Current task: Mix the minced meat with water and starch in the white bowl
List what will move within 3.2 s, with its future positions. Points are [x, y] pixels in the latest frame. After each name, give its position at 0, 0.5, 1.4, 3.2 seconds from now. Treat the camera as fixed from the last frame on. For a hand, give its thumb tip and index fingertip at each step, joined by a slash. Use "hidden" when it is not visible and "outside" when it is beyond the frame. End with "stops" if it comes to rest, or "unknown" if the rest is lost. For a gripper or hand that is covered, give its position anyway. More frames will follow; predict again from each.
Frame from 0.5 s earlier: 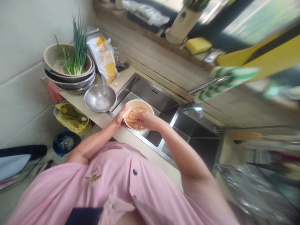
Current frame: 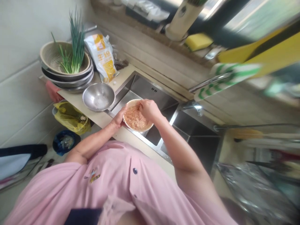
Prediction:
right hand: [139, 107]/[135, 110] [131, 114]/[132, 110] [134, 114]/[133, 113] [138, 119]/[133, 117]

